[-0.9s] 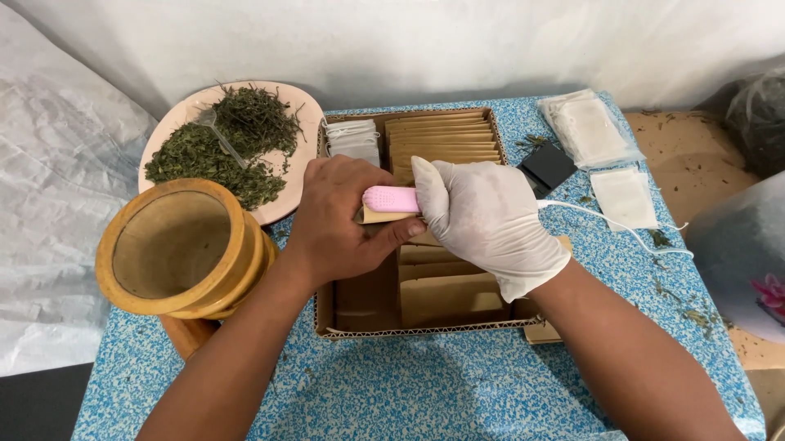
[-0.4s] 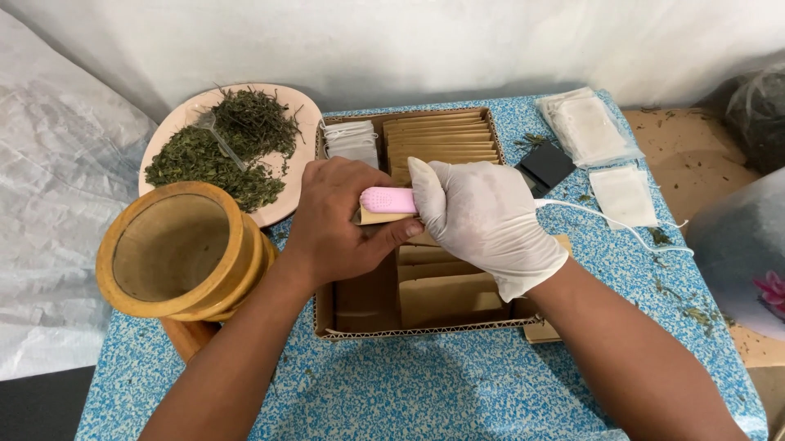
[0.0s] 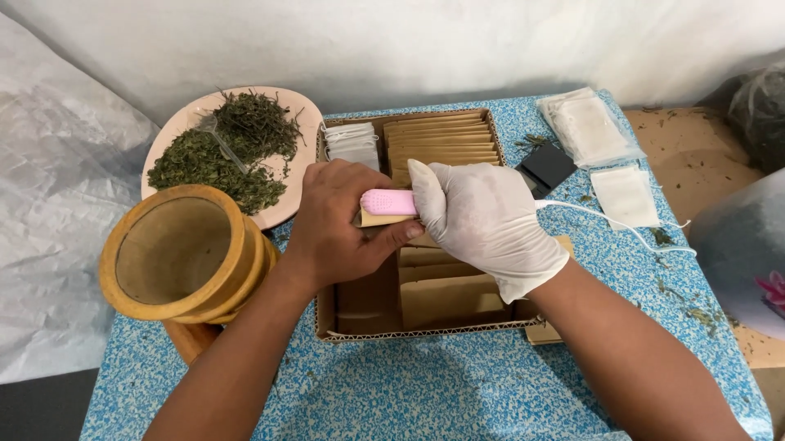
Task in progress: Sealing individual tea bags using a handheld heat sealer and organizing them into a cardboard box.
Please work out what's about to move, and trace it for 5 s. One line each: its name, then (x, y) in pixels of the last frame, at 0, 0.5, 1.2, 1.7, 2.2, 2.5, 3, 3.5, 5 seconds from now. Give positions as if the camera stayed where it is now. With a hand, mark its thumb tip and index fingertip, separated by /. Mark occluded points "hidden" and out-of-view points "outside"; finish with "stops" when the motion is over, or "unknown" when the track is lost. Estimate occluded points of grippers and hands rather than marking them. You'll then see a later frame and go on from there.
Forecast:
pink handheld heat sealer: (408, 202) (408, 203) (411, 197) (454, 138) (470, 130) (483, 120) (478, 127) (471, 136) (451, 177)
brown paper tea packet: (385, 218) (385, 219) (386, 216) (370, 179) (419, 223) (424, 219) (434, 248) (453, 252) (458, 286)
left hand: (425, 228)/(389, 197) (425, 230)/(390, 196) (414, 224)/(387, 184) (380, 183)/(325, 134) (433, 230)/(389, 157) (434, 223)/(389, 163) (435, 257)/(446, 212) (425, 253)/(431, 239) (419, 275)/(423, 237)
right hand: (413, 171)/(439, 206) (412, 173)/(441, 204) (419, 163)/(442, 201) (463, 117)/(446, 149) (488, 100)/(513, 156) (505, 92)/(525, 153) (492, 98)/(531, 161) (482, 105)/(509, 161) (446, 159)/(484, 187)

